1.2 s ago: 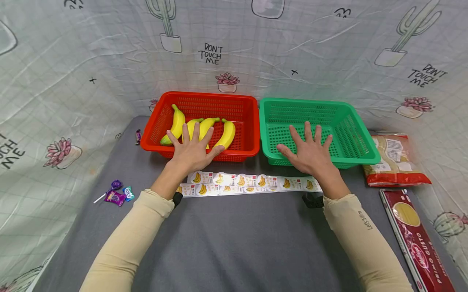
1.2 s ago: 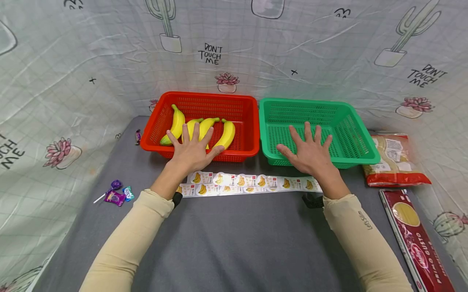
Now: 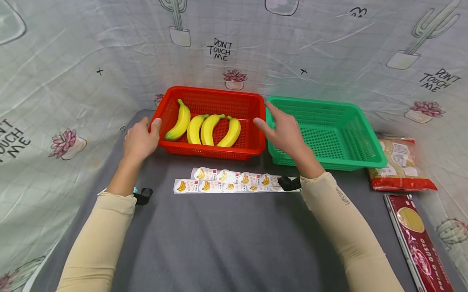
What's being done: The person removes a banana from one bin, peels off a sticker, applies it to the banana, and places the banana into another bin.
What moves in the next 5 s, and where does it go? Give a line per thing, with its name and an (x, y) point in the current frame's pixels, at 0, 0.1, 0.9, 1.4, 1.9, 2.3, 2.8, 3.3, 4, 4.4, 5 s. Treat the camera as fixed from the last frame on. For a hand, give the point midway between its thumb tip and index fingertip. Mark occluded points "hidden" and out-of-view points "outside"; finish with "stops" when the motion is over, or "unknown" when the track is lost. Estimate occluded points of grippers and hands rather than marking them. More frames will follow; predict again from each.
yellow banana: (233, 133) (233, 133) (233, 133) (233, 133) (232, 134) (232, 134) (231, 134) (231, 134) (232, 117) (237, 117) (249, 170)
right hand: (259, 111) (254, 111) (235, 117) (231, 120) (231, 122) (232, 122) (232, 124) (232, 124) (234, 106) (239, 103) (244, 156)

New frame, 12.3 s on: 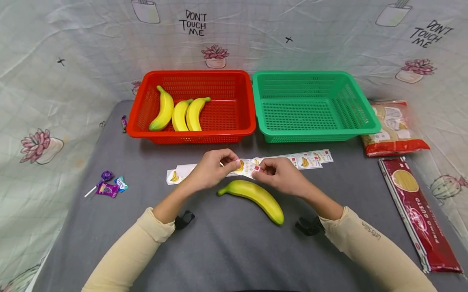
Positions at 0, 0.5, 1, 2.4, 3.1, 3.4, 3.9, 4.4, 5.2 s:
yellow banana: (257, 195) (257, 195) (259, 198) (260, 197) (260, 196) (261, 195) (262, 195) (263, 195) (276, 172)
white banana-print sticker: (247, 167) (257, 190) (257, 191) (256, 189) (258, 190) (257, 190) (259, 190) (259, 191) (268, 166)
left hand: (238, 166) (249, 186) (251, 186) (254, 189) (252, 188) (252, 187) (252, 187) (252, 187) (259, 163)
right hand: (257, 179) (267, 200) (267, 201) (264, 195) (260, 195) (264, 186) (355, 111) (373, 116) (372, 118)

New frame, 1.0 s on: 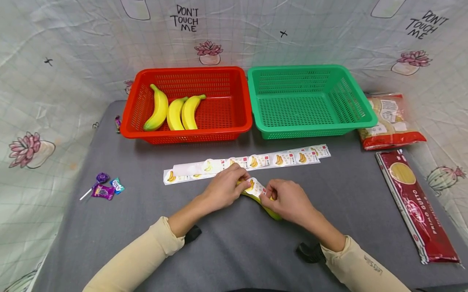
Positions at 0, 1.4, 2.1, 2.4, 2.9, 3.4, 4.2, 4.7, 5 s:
yellow banana: (257, 196) (258, 195) (258, 194) (259, 193) (260, 193) (261, 193) (273, 169) (299, 108) (312, 100)
white banana-print sticker: (255, 189) (254, 187) (256, 188) (255, 188) (256, 188) (257, 188) (265, 164) (291, 103) (307, 95)
left hand: (249, 184) (251, 187) (250, 186) (250, 185) (249, 185) (250, 185) (256, 161) (282, 100) (298, 93)
right hand: (265, 199) (262, 192) (258, 192) (262, 183) (351, 106) (370, 110) stops

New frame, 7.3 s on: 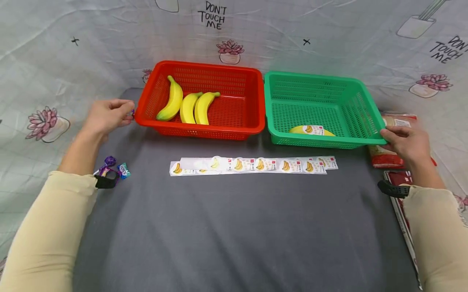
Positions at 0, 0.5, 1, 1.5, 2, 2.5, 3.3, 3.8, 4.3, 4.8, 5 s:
yellow banana: (201, 108) (201, 108) (201, 108) (201, 108) (201, 108) (201, 108) (200, 112) (198, 106) (201, 95) (214, 99) (225, 116)
left hand: (133, 100) (138, 111) (137, 111) (137, 110) (136, 111) (135, 111) (137, 113) stops
right hand: (380, 130) (381, 131) (375, 118) (242, 79) (211, 80) (204, 87) (200, 91) (199, 83) (201, 67) (211, 65) (218, 82)

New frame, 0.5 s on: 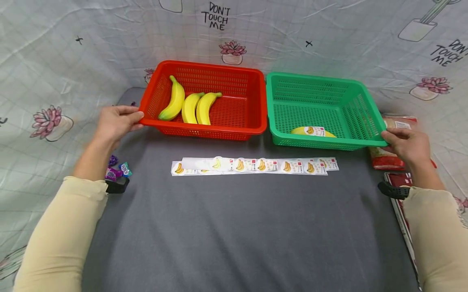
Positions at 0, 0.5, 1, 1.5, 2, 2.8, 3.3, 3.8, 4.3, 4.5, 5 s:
yellow banana: (203, 108) (203, 108) (203, 108) (203, 108) (203, 108) (202, 112) (200, 107) (203, 95) (217, 99) (227, 117) (242, 170)
right hand: (381, 132) (376, 120) (245, 80) (213, 81) (206, 87) (202, 91) (202, 83) (204, 67) (214, 66) (221, 83) (232, 140)

